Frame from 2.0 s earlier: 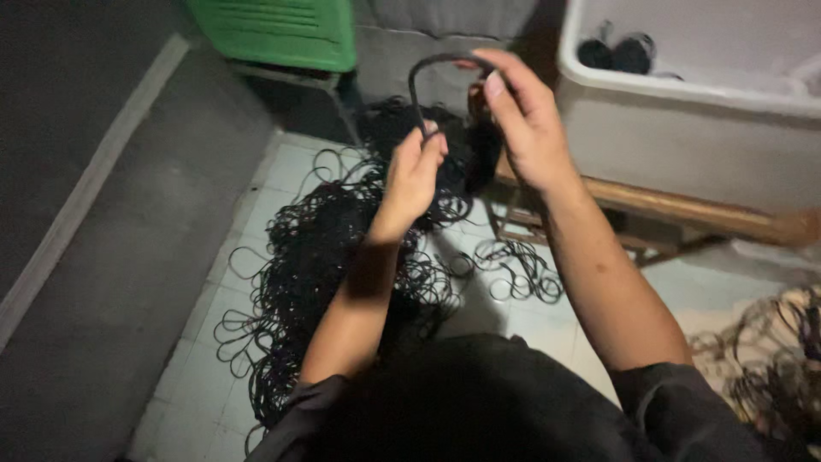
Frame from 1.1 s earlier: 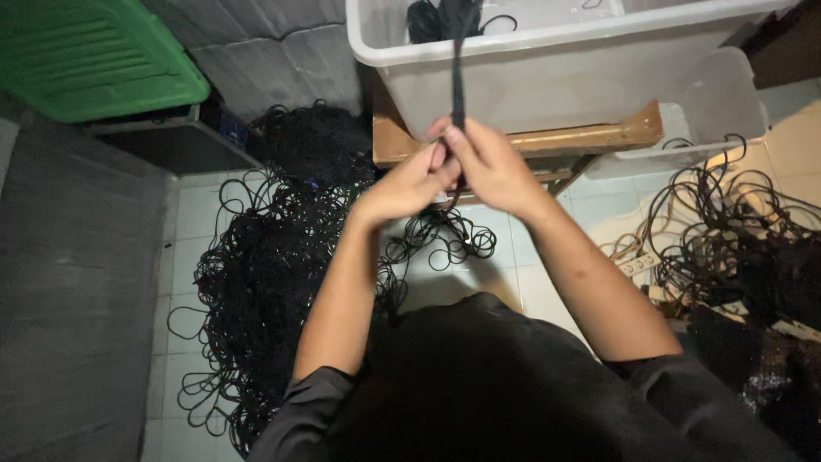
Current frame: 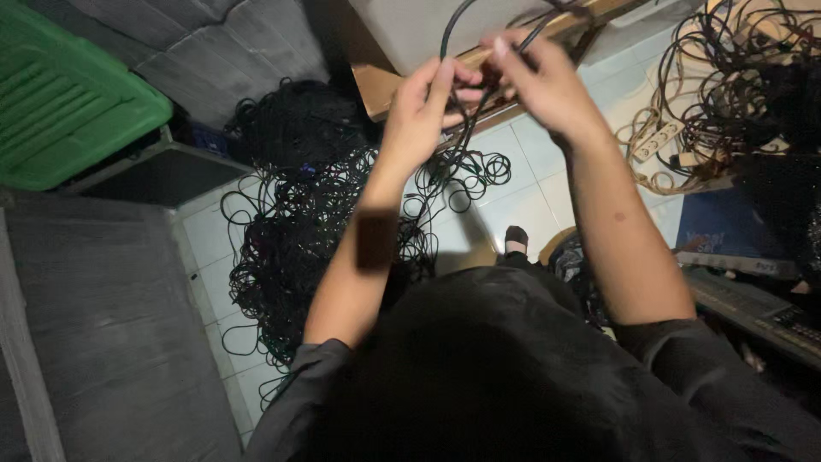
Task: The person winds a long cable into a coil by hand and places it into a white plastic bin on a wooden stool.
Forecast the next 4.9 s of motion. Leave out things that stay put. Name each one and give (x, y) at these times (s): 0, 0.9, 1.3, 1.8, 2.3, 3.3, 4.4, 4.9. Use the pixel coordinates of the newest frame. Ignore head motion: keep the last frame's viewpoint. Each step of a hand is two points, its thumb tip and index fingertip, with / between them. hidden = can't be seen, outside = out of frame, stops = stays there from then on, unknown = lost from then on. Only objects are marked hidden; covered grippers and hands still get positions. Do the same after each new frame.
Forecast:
long black cable: (468, 90) (525, 13) (546, 20) (539, 33) (534, 30) (505, 37) (466, 57) (492, 73)
left hand: (447, 66)/(469, 79) (517, 85)/(517, 107) (543, 66)/(547, 55) (533, 71)/(530, 88) (524, 83)/(526, 97) (519, 82)/(522, 108) (436, 10)/(470, 18) (465, 8)/(487, 30)
right hand: (496, 48)/(486, 56) outside (542, 6)/(529, 19) outside/(531, 22) outside/(547, 9) outside/(512, 16) (490, 111)/(483, 112) (518, 45)/(481, 100)

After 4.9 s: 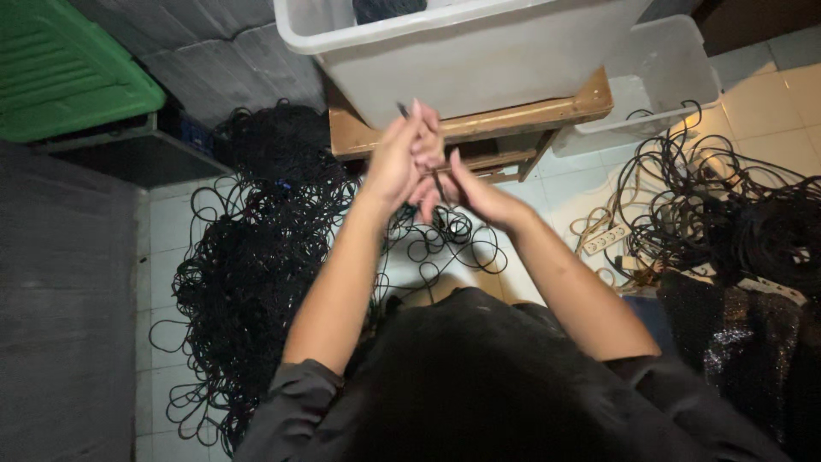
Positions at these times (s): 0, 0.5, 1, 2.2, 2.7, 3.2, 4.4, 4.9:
long black cable: (430, 164) (468, 104) (459, 154) (419, 165) (428, 150) (452, 145) (449, 185) (396, 162)
left hand: (414, 107)/(431, 129) (489, 196)/(493, 187) (454, 124)/(471, 146) (396, 111)/(420, 117) (410, 95)/(447, 107) (457, 128)/(491, 166) (485, 165)/(517, 163) (386, 91)/(433, 101)
right hand: (455, 148)/(418, 184) (470, 113)/(457, 102) (484, 130)/(444, 127) (441, 219)/(442, 234) (443, 192)/(444, 206) (443, 189)/(438, 184) (431, 195)/(433, 200) (441, 240)/(444, 239)

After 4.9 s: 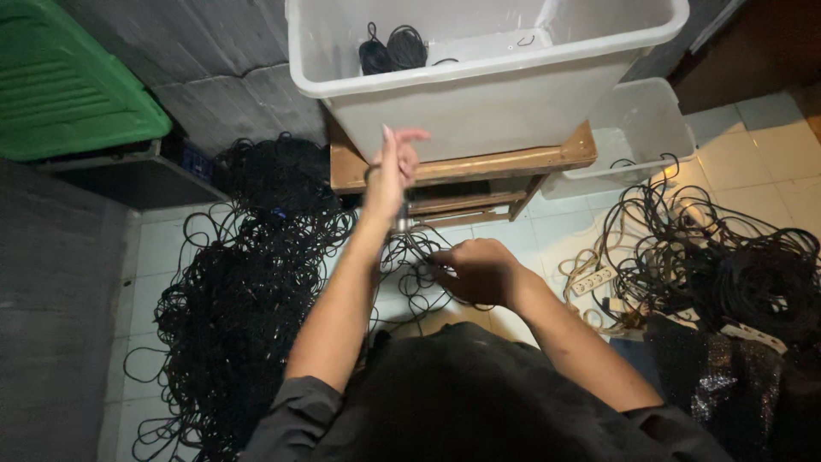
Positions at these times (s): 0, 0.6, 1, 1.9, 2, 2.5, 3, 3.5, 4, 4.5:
long black cable: (391, 195) (445, 220) (418, 215) (402, 188) (403, 192) (416, 197) (426, 245) (429, 209) (401, 191) (436, 255)
left hand: (385, 129)/(428, 140) (447, 185)/(464, 231) (406, 149)/(467, 182) (405, 157)/(410, 116) (437, 179)/(447, 151) (371, 149)/(437, 160) (427, 190)/(469, 238) (423, 174)/(423, 136) (411, 183)/(365, 106) (427, 221)/(490, 190)
right hand: (432, 271)/(436, 270) (469, 218)/(464, 202) (453, 223)/(434, 197) (450, 279)/(427, 264) (462, 253)/(446, 240) (433, 246)/(427, 241) (488, 196)/(471, 185) (465, 259)/(438, 248) (448, 257)/(422, 246) (442, 226)/(435, 229)

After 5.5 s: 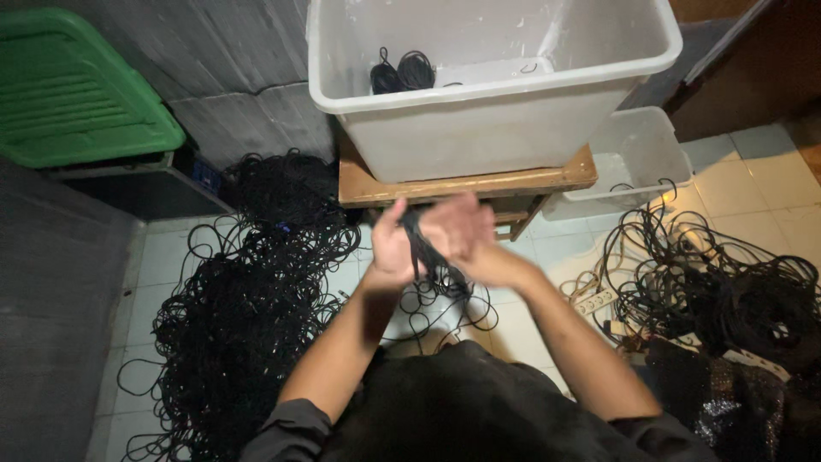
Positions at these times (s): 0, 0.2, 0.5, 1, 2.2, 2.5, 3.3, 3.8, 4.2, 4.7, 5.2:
long black cable: (421, 244) (414, 246) (400, 240) (416, 242) (460, 293) (413, 231) (404, 226) (436, 268) (409, 229) (436, 252) (403, 215)
left hand: (397, 197)/(446, 228) (396, 197)/(382, 164) (420, 218)/(405, 185) (395, 190)/(433, 207) (481, 290)/(472, 322) (421, 199)/(435, 218) (428, 221)/(427, 177) (443, 270)/(463, 272) (440, 223)/(445, 183) (460, 270)/(464, 290) (439, 215)/(455, 200)
right hand: (445, 257)/(442, 241) (441, 291)/(435, 286) (451, 304)/(454, 302) (446, 257)/(437, 244) (506, 164)/(504, 182) (439, 275)/(442, 274) (447, 297)/(445, 291) (464, 240)/(455, 237) (443, 280)/(445, 281) (467, 238)/(471, 230) (454, 273)/(447, 268)

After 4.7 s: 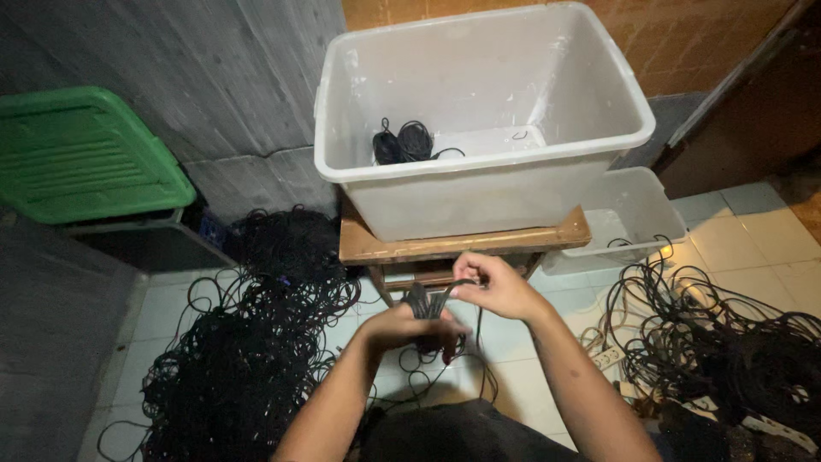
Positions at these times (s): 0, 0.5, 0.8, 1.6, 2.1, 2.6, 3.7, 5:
long black cable: (426, 305) (394, 269) (424, 318) (419, 310) (404, 324) (393, 272) (403, 291) (416, 291)
left hand: (450, 323)/(454, 343) (428, 268)/(443, 254) (447, 321)/(450, 350) (410, 277)/(448, 295) (422, 305)/(428, 347) (425, 268)/(428, 249) (384, 263)/(423, 286) (410, 283)/(434, 290)
right hand: (456, 291)/(460, 283) (445, 325)/(438, 320) (467, 296)/(461, 292) (447, 318)/(435, 304) (467, 296)/(458, 290) (441, 325)/(434, 322) (441, 297)/(431, 290) (437, 280)/(423, 263)

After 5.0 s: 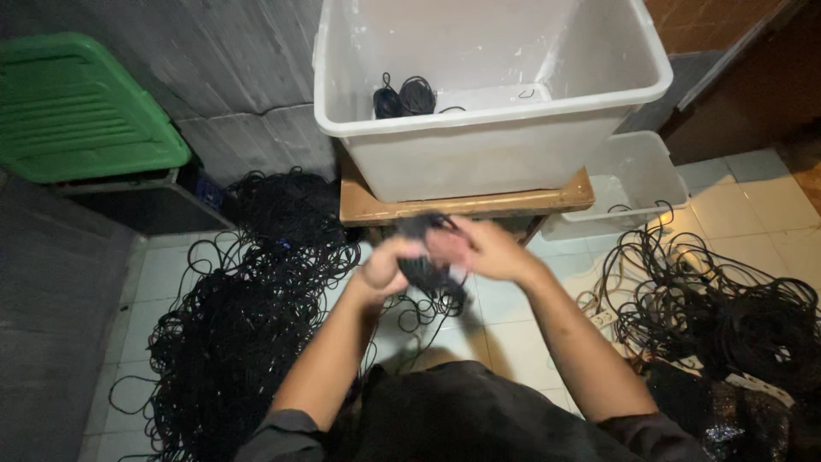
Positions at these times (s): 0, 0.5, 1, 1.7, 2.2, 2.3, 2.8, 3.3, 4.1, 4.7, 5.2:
long black cable: (425, 254) (422, 278) (407, 240) (407, 236) (394, 221) (389, 217) (422, 265) (427, 264) (394, 228) (367, 229) (400, 235)
left hand: (419, 245)/(443, 253) (456, 286)/(458, 307) (431, 238)/(437, 242) (439, 243)/(434, 244) (374, 202)/(407, 171) (411, 202)/(404, 172) (433, 298)/(442, 300) (448, 291)/(454, 282) (436, 241)/(439, 222) (360, 207)/(375, 211) (410, 230)/(417, 241)
right hand: (447, 243)/(433, 225) (480, 239)/(473, 233) (453, 278)/(446, 272) (459, 280)/(453, 275) (437, 290)/(426, 282) (442, 289)/(432, 282) (447, 276)/(449, 253) (466, 257)/(464, 245) (454, 234)/(453, 222) (458, 247)/(450, 236) (455, 241)/(438, 205)

